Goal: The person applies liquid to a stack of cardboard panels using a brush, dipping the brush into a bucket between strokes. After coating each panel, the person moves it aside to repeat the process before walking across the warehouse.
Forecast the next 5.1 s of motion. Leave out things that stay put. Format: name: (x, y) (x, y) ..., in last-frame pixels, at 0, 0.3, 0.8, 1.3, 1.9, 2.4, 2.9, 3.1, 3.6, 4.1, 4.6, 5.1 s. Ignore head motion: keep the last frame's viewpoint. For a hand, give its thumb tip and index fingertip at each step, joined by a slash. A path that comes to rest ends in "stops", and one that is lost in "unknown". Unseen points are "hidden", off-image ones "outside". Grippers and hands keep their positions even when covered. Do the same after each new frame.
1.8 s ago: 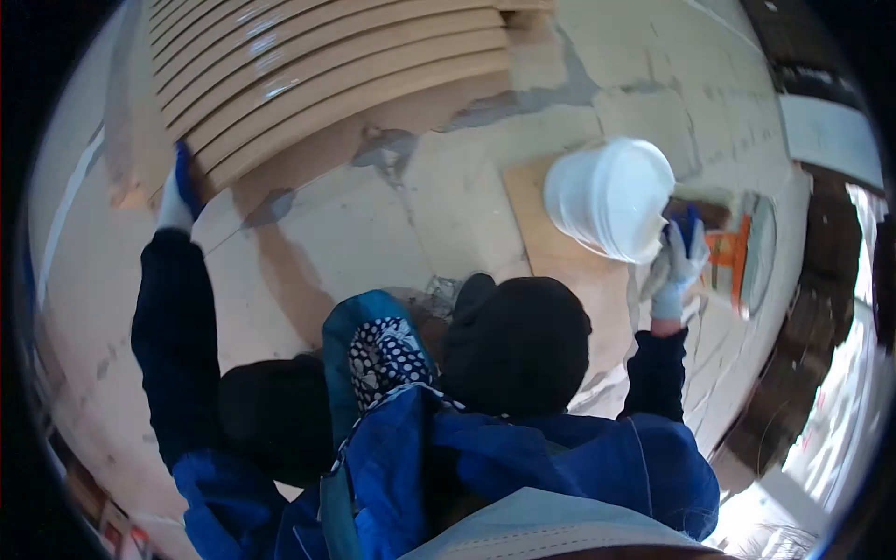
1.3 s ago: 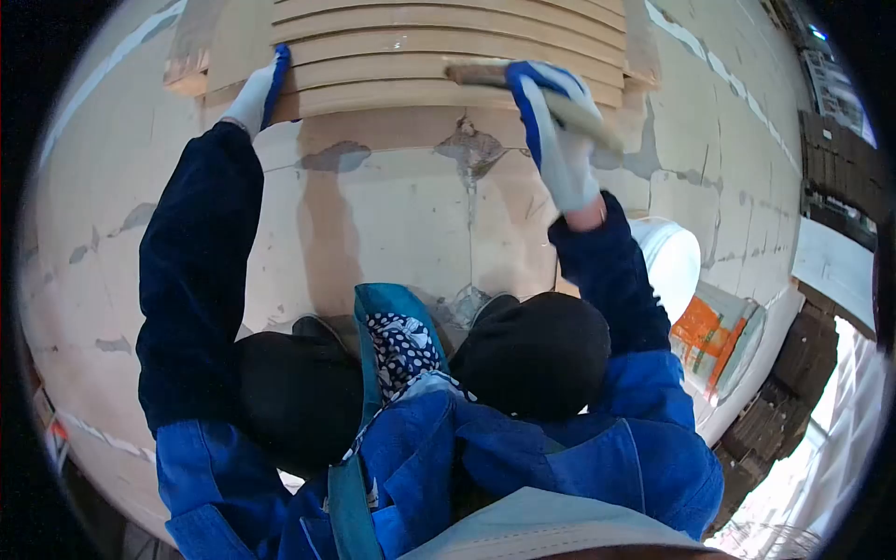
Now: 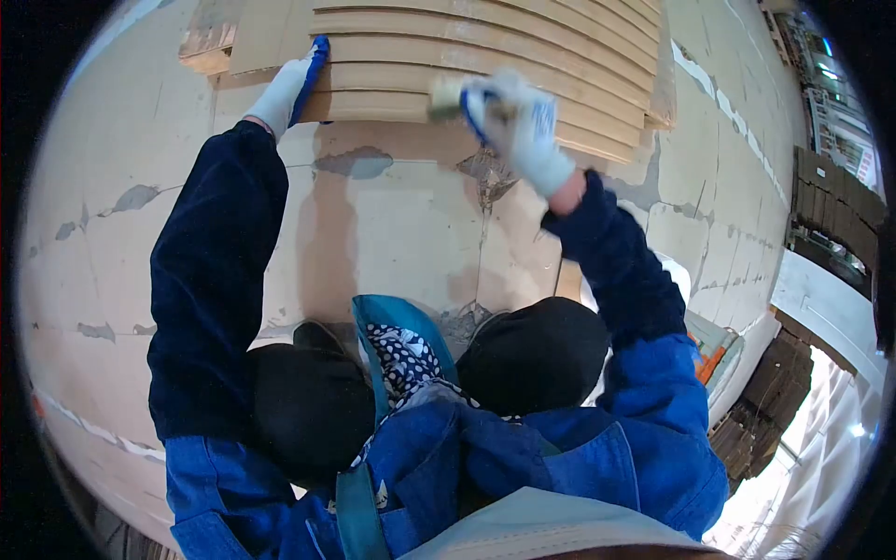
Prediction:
wide wooden-handled brush: (473, 98) (484, 108) (501, 124) (532, 155) (577, 54) (586, 139) (541, 83) (550, 77) (582, 60) (572, 101) (570, 112) (555, 48)
left hand: (324, 37)/(338, 64) (323, 37)/(325, 64) (323, 37)/(329, 63) (326, 31)/(338, 64) (321, 35)/(330, 61) (324, 52)/(290, 73) (542, 84)/(534, 55) (560, 64)/(546, 55) (597, 54)/(577, 42) (582, 97)/(565, 92) (580, 110)/(565, 99) (566, 41)/(572, 29)
right hand: (471, 90)/(474, 86) outside (498, 100)/(509, 100) (525, 137)/(525, 139) (549, 35)/(553, 45) (584, 131)/(581, 127) (628, 154)/(648, 150) (645, 155)/(636, 147) (631, 143)/(617, 145) stops

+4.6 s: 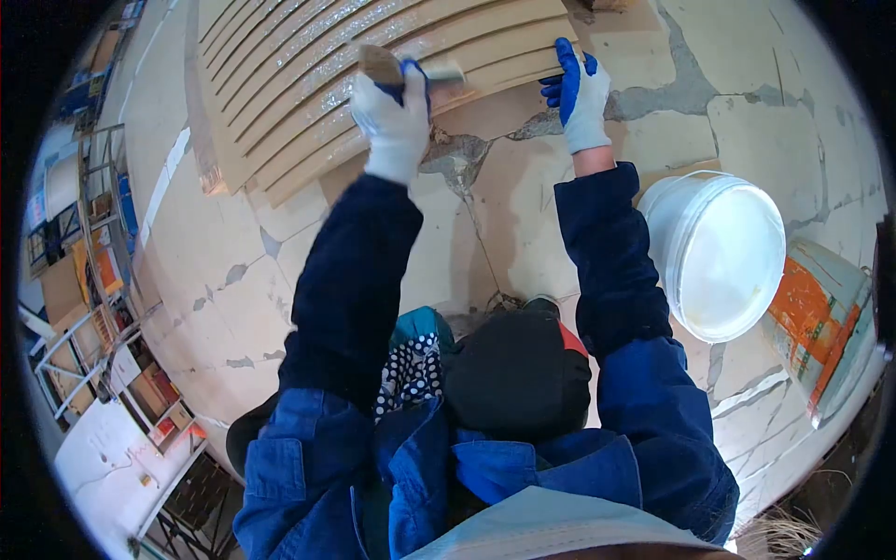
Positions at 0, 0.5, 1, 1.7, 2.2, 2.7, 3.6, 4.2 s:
wide wooden-handled brush: (409, 78) (288, 83) (305, 43) (321, 17) (369, 26) outside (354, 65) (434, 145)
left hand: (414, 69)/(396, 71) (290, 68)/(284, 55) (295, 27)/(293, 26) outside (365, 1)/(355, 17) outside (363, 47)/(361, 64) (435, 140)/(420, 123)
right hand: (560, 39)/(559, 53) (562, 41)/(558, 53) (561, 40)/(561, 55) (561, 41)/(561, 56) (560, 43)/(559, 58) (561, 40)/(557, 55) (561, 40)/(558, 52) (487, 149)/(508, 92)

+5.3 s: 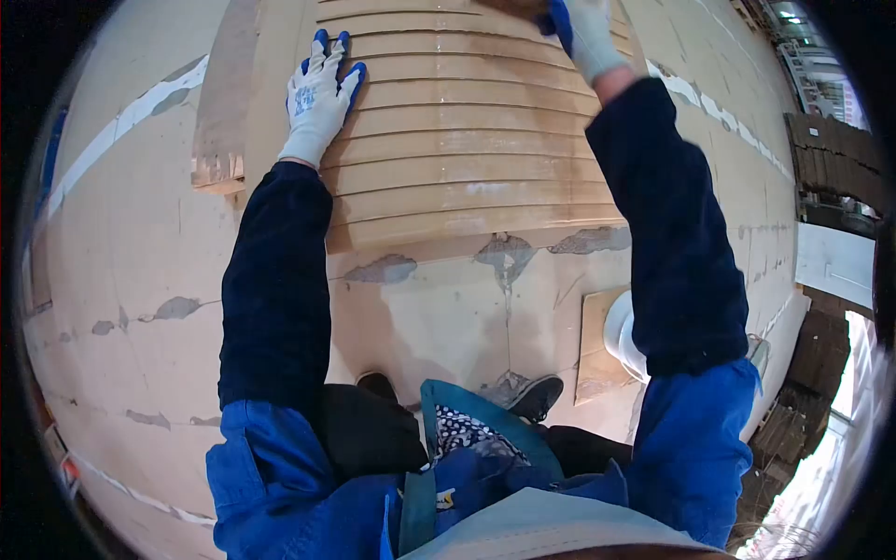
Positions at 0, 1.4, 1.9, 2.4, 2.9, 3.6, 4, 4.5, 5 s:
wide wooden-handled brush: (532, 8) (527, 245) (539, 178) (507, 187) (489, 280) (507, 181) (508, 139) (508, 94) (508, 58)
left hand: (360, 67)/(346, 32) (358, 87)/(337, 49) stops
right hand: outside (519, 228)/(521, 227) (528, 162)/(529, 171) (498, 187)/(509, 190) (479, 261)/(484, 255) (496, 165)/(500, 164) outside unknown

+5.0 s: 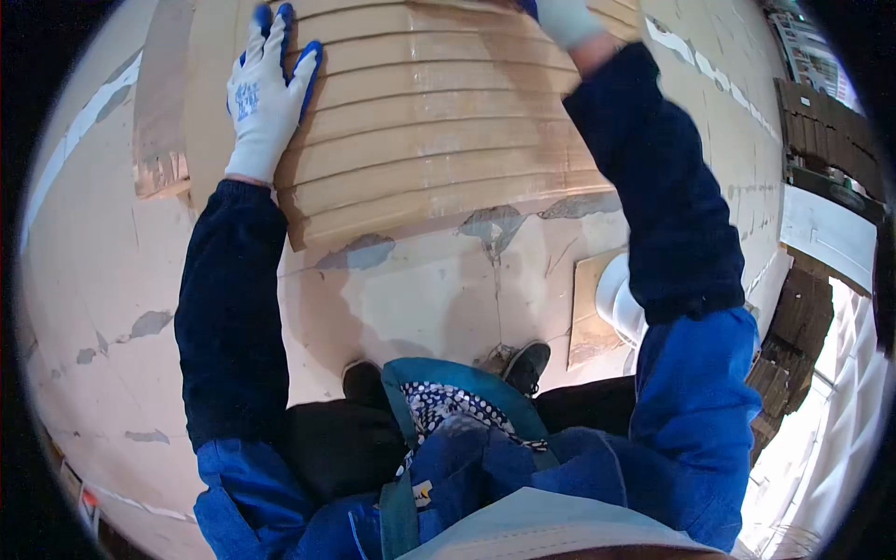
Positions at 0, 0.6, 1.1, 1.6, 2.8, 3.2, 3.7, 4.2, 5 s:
wide wooden-handled brush: (497, 4) (501, 114) (501, 218) (575, 201) hidden (584, 204) (506, 32) (601, 114) (502, 300)
right hand: outside (463, 24)/(481, 35) (486, 240)/(486, 229) (570, 210)/(570, 201) outside (582, 191)/(570, 193) (507, 12)/(516, 15) (592, 91)/(596, 101) (500, 301)/(495, 284)

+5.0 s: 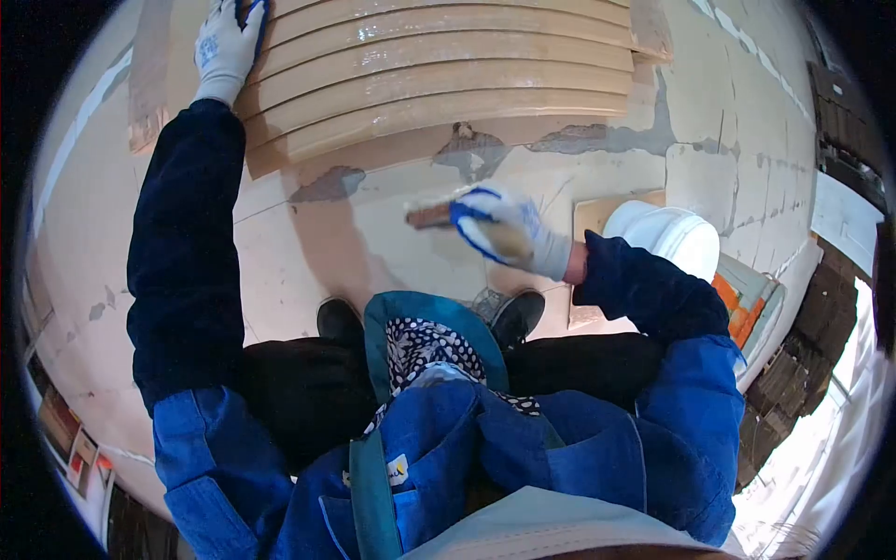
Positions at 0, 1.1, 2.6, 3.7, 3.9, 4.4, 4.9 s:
wide wooden-handled brush: (465, 224) (442, 56) (574, 78) outside (598, 15) (543, 123) (583, 119)
right hand: (462, 225)/(456, 206) (421, 71)/(402, 56) (559, 85)/(545, 58) outside outside (557, 95)/(549, 100) (600, 123)/(593, 112)

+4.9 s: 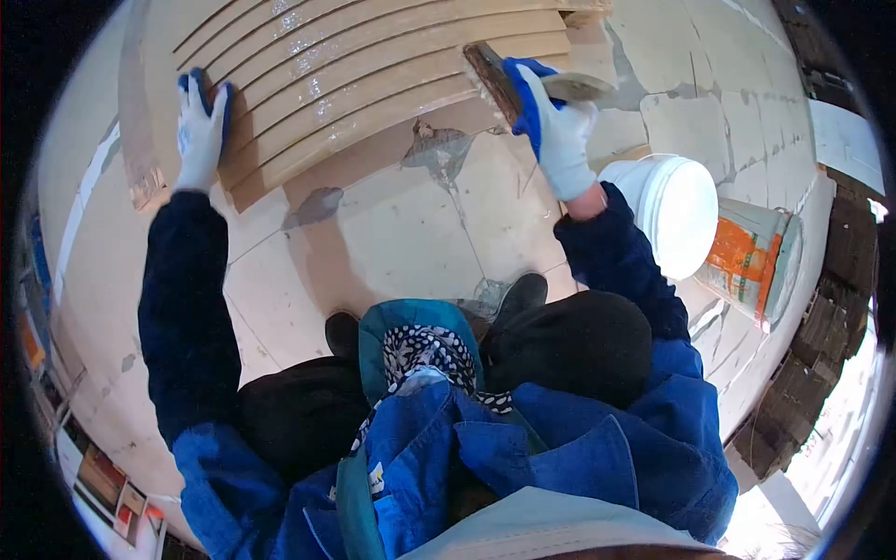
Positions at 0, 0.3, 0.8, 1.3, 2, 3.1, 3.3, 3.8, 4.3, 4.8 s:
wide wooden-handled brush: (525, 87) (434, 156) (397, 170) (387, 213) (616, 284) (618, 263) stops
left hand: (221, 87)/(194, 70) (221, 163)/(191, 157) (222, 170)/(229, 171) (226, 175)/(250, 175) (224, 178)/(237, 183) (218, 195)/(239, 195) (263, 212)/(287, 217) (321, 254)/(332, 265) (198, 276)/(202, 279) (178, 240)/(162, 241)
right hand: (518, 78)/(512, 72) (436, 149)/(437, 138) (394, 180)/(391, 149) (404, 228)/(383, 205) (633, 279)/(634, 275) (535, 216)/(532, 213) (505, 253)/(508, 248) (492, 248)/(485, 249) (483, 245)/(479, 246) (525, 199)/(525, 189)

